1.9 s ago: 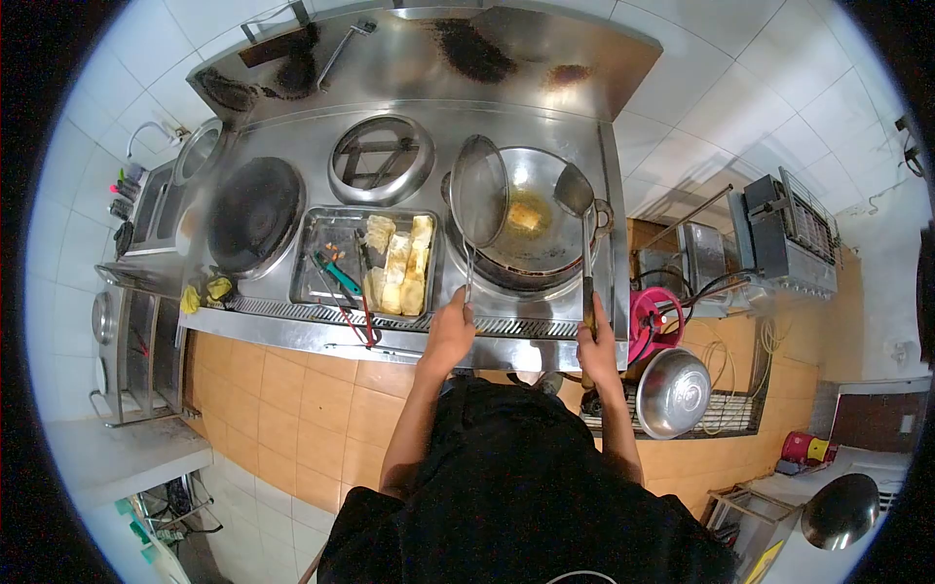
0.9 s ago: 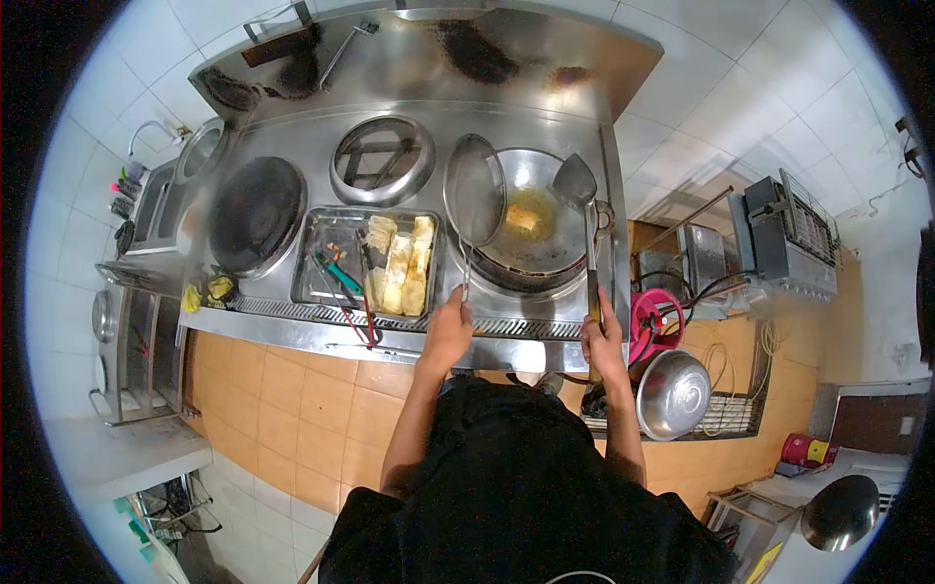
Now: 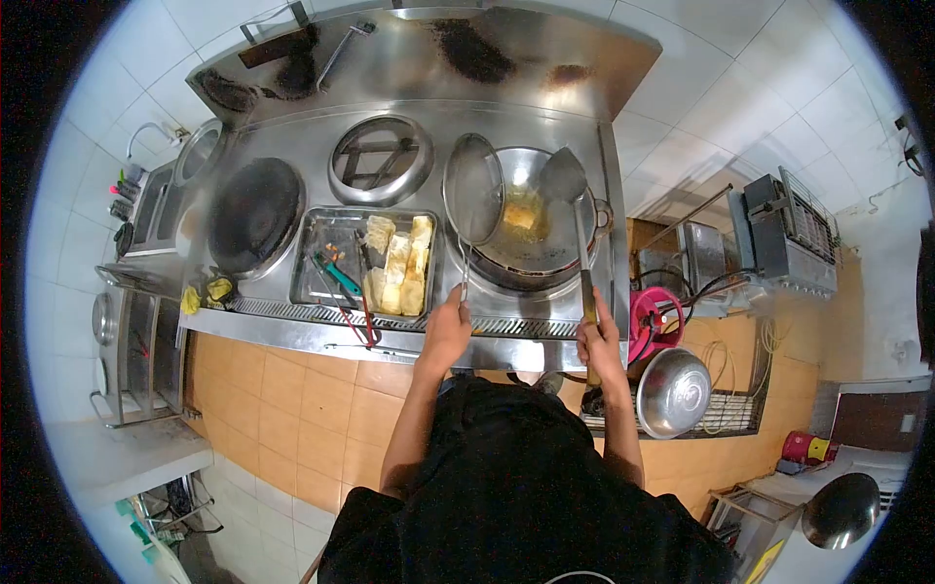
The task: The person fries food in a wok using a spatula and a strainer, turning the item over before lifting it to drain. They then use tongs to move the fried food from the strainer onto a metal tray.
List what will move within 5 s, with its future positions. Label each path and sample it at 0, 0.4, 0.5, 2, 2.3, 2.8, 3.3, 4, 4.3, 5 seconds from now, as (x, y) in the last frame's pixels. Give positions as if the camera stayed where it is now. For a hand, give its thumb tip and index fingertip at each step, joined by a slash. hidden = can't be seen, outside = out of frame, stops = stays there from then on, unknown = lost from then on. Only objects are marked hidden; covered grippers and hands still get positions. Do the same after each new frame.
metal spatula with wooden handle: (583, 251) (576, 251) (585, 252) (589, 250) (569, 259) (568, 261) (563, 261) (575, 252) (589, 261) (570, 269)

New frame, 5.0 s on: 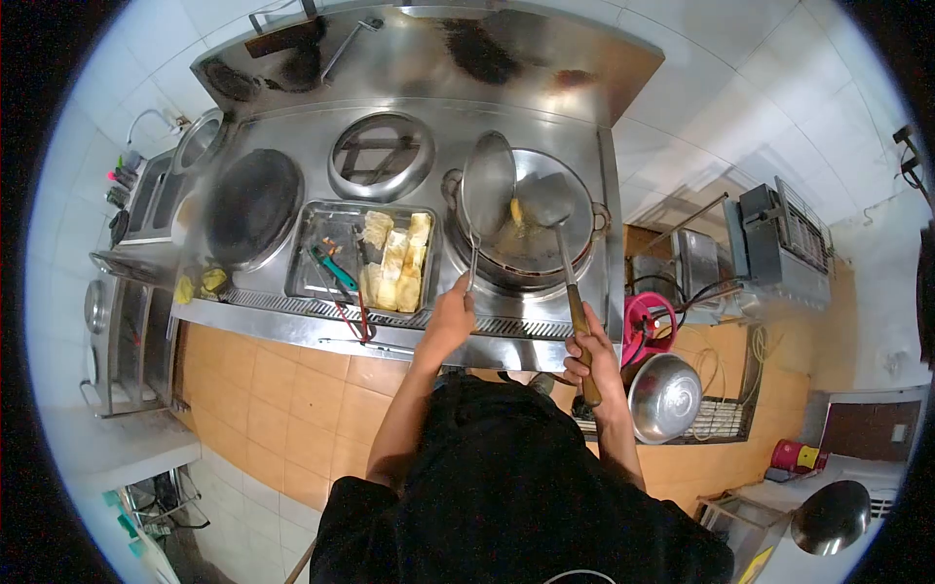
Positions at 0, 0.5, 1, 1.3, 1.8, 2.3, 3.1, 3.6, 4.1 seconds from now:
metal spatula with wooden handle: (568, 269) (590, 258) (580, 249) (562, 261) (563, 259) (563, 257) (569, 262) (565, 261) (565, 255)
right hand: (581, 333)/(584, 303) (585, 329)/(599, 296) (573, 318)/(585, 285) (565, 323)/(574, 291) stops

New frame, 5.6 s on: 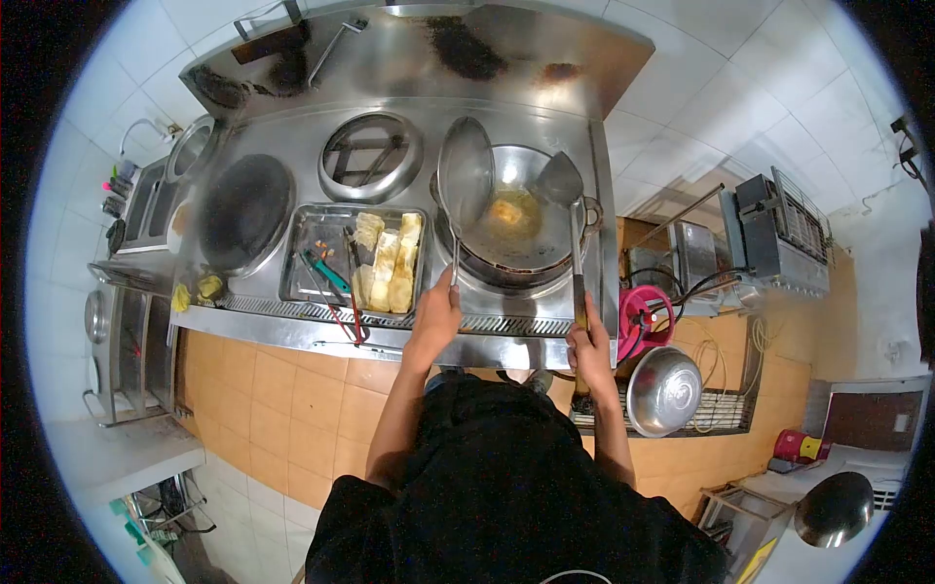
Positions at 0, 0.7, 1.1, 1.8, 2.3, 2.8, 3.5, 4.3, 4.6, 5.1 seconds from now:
wire mesh strainer: (465, 180) (474, 197) (477, 192) (469, 183) (484, 179) (489, 175) (488, 178) (456, 172) (458, 157) (463, 161)
metal spatula with wooden handle: (576, 251) (568, 238) (557, 256) (567, 258) (562, 259) (568, 258) (564, 254) (549, 275) (575, 253) (579, 266)
left hand: (453, 284)/(451, 261) (457, 312)/(455, 286) (458, 296)/(455, 271) (439, 286)/(440, 263) (456, 289)/(459, 263) (466, 284)/(466, 260) (446, 280)/(449, 256) (441, 279)/(440, 270) (437, 281)/(432, 290) (447, 291)/(447, 291)
right hand: (573, 329)/(583, 292) (568, 305)/(579, 270) (559, 322)/(569, 288) (551, 323)/(570, 291) (553, 326)/(568, 293) (562, 323)/(573, 292) (541, 325)/(563, 291) (534, 330)/(552, 298) (555, 319)/(575, 287) (557, 331)/(577, 300)

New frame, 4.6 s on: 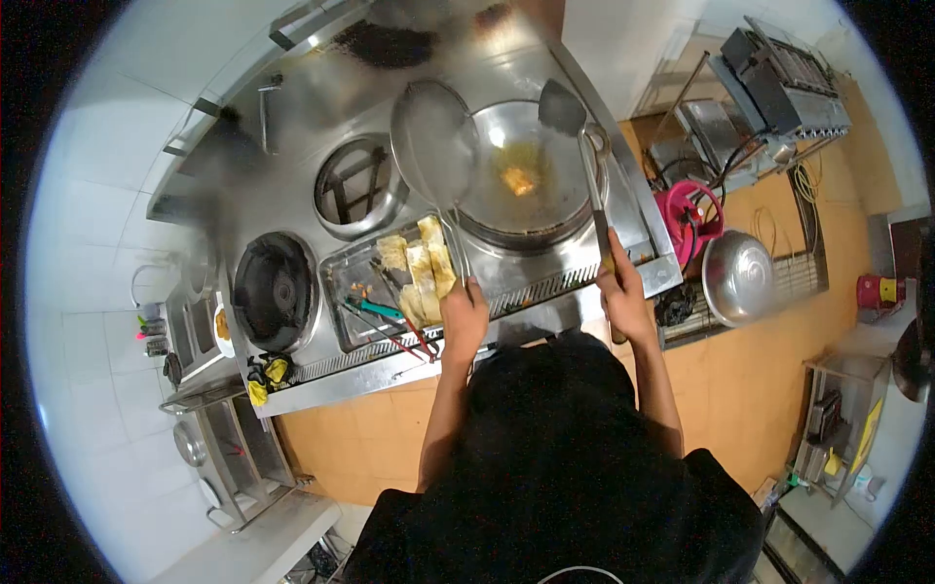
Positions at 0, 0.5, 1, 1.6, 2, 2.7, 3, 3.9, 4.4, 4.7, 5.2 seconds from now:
wire mesh strainer: (435, 152) (442, 153) (452, 148) (452, 160) (464, 168) (425, 152) (458, 160) (454, 151) (442, 148) (441, 165) (460, 172)
metal spatula with wooden handle: (595, 193) (604, 204) (590, 199) (580, 200) (586, 217) (571, 219) (592, 205) (558, 231) (591, 208) (565, 221) (600, 194)
golden fried food piece: (519, 180) (519, 180) (519, 180) (519, 180) (519, 180) (520, 182) (520, 176) (486, 185) (501, 180) (502, 182) (516, 172)
left hand: (475, 278)/(475, 287) (488, 284)/(488, 282) (485, 295)/(485, 287) (474, 291)/(474, 282) (484, 298)/(484, 291) (463, 278)/(461, 272) (485, 294)/(482, 282) (474, 276)/(471, 265) (465, 275)/(461, 264) (474, 294)/(469, 290) (475, 299)/(472, 309)
right hand: (603, 268)/(609, 227) (609, 278)/(617, 238) (606, 277)/(608, 235) (598, 278)/(596, 237) (605, 287)/(608, 249) (597, 287)/(595, 247) (609, 275)/(612, 233) (588, 304)/(586, 263) (611, 282)/(611, 241) (596, 295)/(593, 251) (621, 270)/(621, 226)

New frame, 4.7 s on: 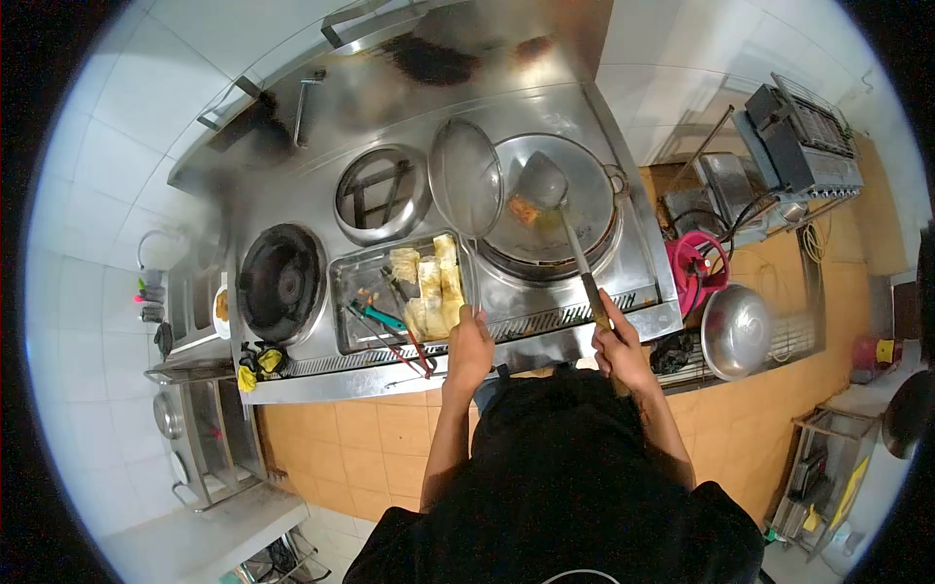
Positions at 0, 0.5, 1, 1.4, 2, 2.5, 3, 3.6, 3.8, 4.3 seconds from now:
wire mesh strainer: (467, 185) (485, 195) (487, 185) (504, 188) (499, 190) (500, 187) (494, 200) (510, 197) stops
metal spatula with wooden handle: (579, 255) (615, 233) (613, 242) (594, 261) (598, 260) (584, 264) (571, 236) (592, 242) (590, 238) (598, 237)
golden fried food piece: (523, 210) (537, 203) (537, 203) (537, 203) (537, 203) (527, 205) (532, 194) (542, 189) (534, 193) (530, 186)
left hand: (481, 314)/(477, 310) (482, 319)/(477, 329) (473, 303)/(464, 306) (480, 303)/(478, 300) (477, 301)/(475, 301) (482, 300)/(478, 302) (491, 295)/(497, 309) (507, 296)/(510, 318) (513, 294)/(513, 316) (528, 302)/(517, 320)
right hand: (599, 330)/(601, 288) (626, 308)/(631, 267) (620, 308)/(626, 271) (602, 307)/(609, 278) (607, 306)/(614, 278) (592, 300)/(595, 275) (593, 290)/(590, 255) (604, 330)/(613, 282) (605, 327)/(612, 279) (628, 317)/(624, 276)

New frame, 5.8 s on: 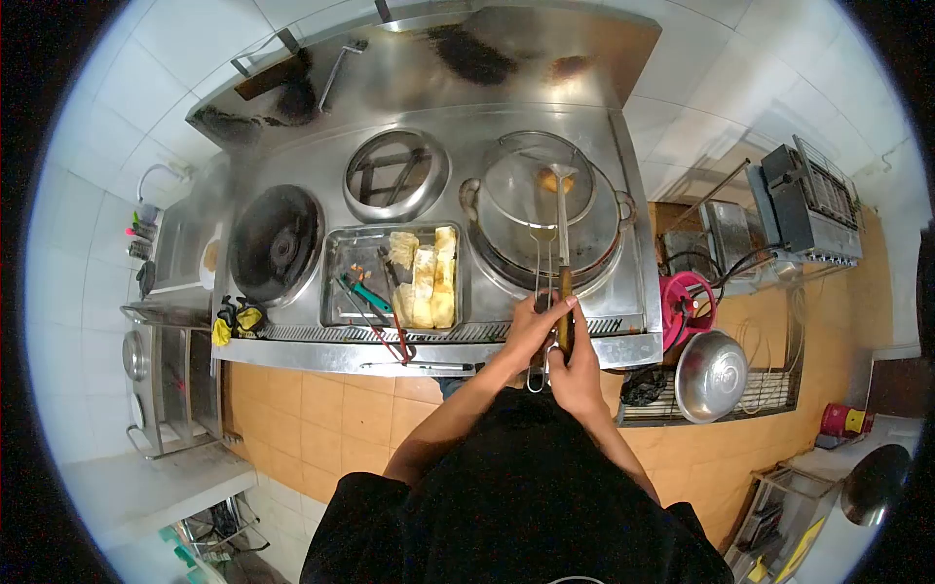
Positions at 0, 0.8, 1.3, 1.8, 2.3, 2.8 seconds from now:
wire mesh strainer: (536, 190) (527, 179) (491, 158) (497, 165) stops
metal spatula with wooden handle: (564, 263) (531, 259) (494, 235) stops
golden fried food piece: (555, 181) (556, 174) (520, 156) (521, 163) stops
left hand: (569, 296)/(564, 302) (541, 291)/(539, 301) (497, 279)/(491, 295) stops
right hand: (556, 344)/(579, 296) (546, 348)/(541, 339) (427, 264)/(415, 243) (432, 260)/(422, 246) (432, 260)/(417, 239) (421, 266)/(413, 245)

